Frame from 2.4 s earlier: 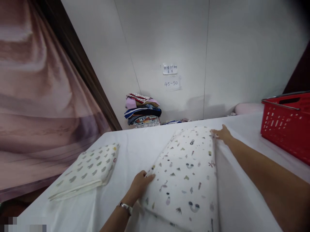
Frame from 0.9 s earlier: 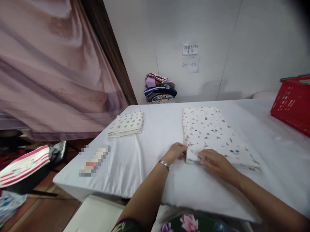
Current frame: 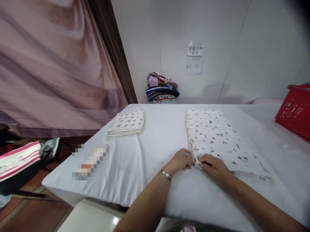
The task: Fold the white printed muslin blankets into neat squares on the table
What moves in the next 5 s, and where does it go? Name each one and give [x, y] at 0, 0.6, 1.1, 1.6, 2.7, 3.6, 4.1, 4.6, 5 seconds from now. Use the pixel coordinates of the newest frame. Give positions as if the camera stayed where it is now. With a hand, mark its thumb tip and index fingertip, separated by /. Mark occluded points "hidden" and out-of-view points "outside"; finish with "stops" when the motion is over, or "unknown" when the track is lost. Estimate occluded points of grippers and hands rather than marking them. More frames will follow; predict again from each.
left hand: [195, 161]/[192, 154] [194, 164]/[193, 155] [196, 161]/[192, 156] [195, 161]/[192, 159] [194, 162]/[193, 160] [195, 162]/[193, 160] [187, 147]/[188, 147] [190, 141]/[189, 141] [189, 141]/[189, 141]
right hand: [201, 164]/[200, 166] [204, 163]/[204, 168] [201, 149]/[201, 154] [193, 143]/[194, 145] [189, 143]/[191, 143] [193, 142]/[194, 141] [193, 142]/[194, 141] stops

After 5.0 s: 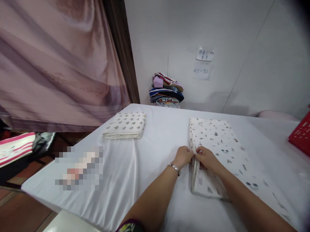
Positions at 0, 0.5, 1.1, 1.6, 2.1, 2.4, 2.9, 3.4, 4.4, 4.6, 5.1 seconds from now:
left hand: [191, 155]/[192, 155] [192, 152]/[191, 150] [194, 154]/[192, 152] [194, 156]/[192, 152] [193, 155]/[192, 151] [193, 155]/[192, 152] [193, 154]/[192, 150] [193, 154]/[193, 150] [194, 154]/[192, 146] [194, 154]/[192, 145] [193, 154]/[196, 153]
right hand: [197, 156]/[196, 153] [196, 156]/[196, 154] [242, 164]/[241, 157] [231, 160]/[230, 154] [196, 139]/[191, 140] [195, 139]/[192, 141] [195, 138]/[193, 141] [193, 138]/[193, 142] [195, 138]/[192, 141] stops

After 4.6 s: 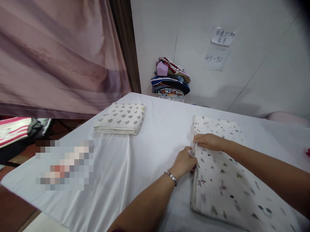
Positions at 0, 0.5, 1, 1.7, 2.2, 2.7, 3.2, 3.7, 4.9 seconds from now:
white blanket with small colorful prints: [226, 160] [225, 160] [226, 159] [226, 159] [226, 159] [225, 160] [224, 160] [221, 161] [219, 156]
left hand: [195, 161]/[194, 149] [195, 161]/[198, 159] [194, 160]/[195, 156] [195, 153]/[199, 156] [196, 146]/[200, 149] [192, 143]/[194, 145] [196, 146]/[194, 148] [193, 147]/[193, 147] [192, 148]/[193, 148]
right hand: [198, 144]/[194, 146] [199, 144]/[196, 146] [198, 142]/[194, 144] [200, 143]/[198, 145] [202, 142]/[196, 144] [200, 142]/[195, 144] [199, 142]/[193, 144] [202, 122]/[199, 123] [199, 117]/[196, 117]

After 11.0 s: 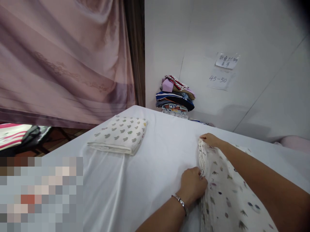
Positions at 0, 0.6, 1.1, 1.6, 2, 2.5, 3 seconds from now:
white blanket with small colorful prints: [236, 195] [237, 195] [238, 195] [237, 195] [238, 194] [237, 194] [229, 187]
left hand: [202, 180]/[201, 178] [202, 180]/[201, 178] [202, 179]/[201, 178] [202, 180]/[201, 179] [202, 180]/[201, 178] [201, 180]/[201, 179] [196, 172]/[194, 172]
right hand: [203, 141]/[200, 142] [205, 141]/[201, 140] [211, 136]/[209, 136] [205, 140]/[204, 140] [203, 139]/[201, 139] [203, 140]/[201, 141] [196, 132]/[194, 132]

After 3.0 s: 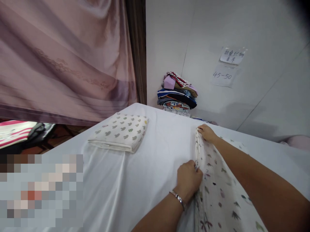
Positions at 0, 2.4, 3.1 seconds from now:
white blanket with small colorful prints: [232, 188] [284, 228] outside
left hand: [197, 171]/[196, 171] [240, 228]/[236, 218] [219, 192]/[219, 197]
right hand: [198, 130]/[196, 130] outside/[261, 224] [241, 216]/[237, 211]

